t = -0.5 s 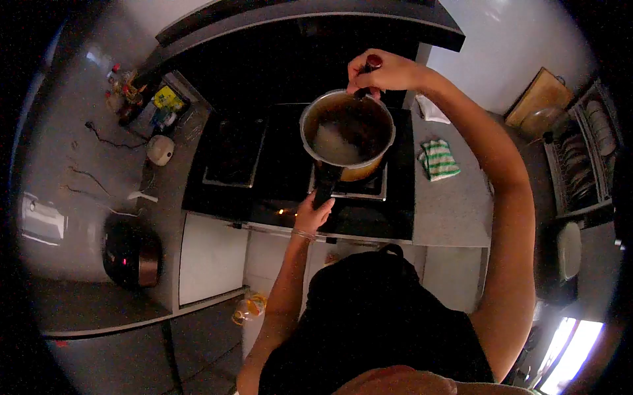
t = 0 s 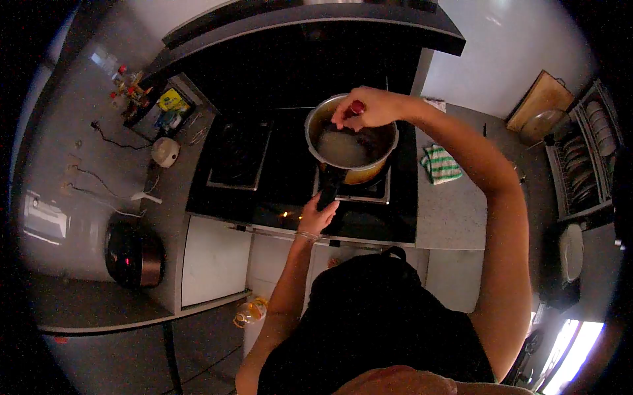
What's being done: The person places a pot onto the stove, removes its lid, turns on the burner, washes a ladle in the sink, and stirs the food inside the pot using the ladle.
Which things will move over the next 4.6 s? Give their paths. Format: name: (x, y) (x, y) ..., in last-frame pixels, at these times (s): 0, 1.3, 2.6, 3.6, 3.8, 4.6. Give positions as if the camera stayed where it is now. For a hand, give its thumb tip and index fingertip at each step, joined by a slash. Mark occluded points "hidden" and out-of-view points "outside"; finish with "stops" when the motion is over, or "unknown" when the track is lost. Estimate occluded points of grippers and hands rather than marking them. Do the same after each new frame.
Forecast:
ladle with dark red handle: (347, 118) (375, 140) (374, 105) (368, 93) (352, 93) (381, 170)
right hand: (350, 128)/(343, 127) (384, 145)/(380, 148) (356, 87)/(370, 102) (357, 56)/(367, 81) (335, 69)/(342, 88) (415, 180)/(410, 186)

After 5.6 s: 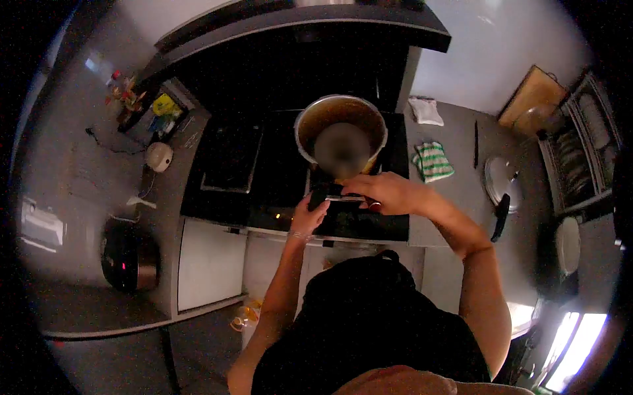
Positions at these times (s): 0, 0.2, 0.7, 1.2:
ladle with dark red handle: (358, 188) (368, 181) (370, 177) (364, 172)
left hand: (328, 199)/(325, 199) (329, 201)/(325, 202) (328, 203)/(325, 200) (329, 206)/(309, 183)
right hand: (370, 204)/(348, 191) (377, 201)/(358, 169) (387, 203)/(387, 187) (389, 215)/(385, 211)

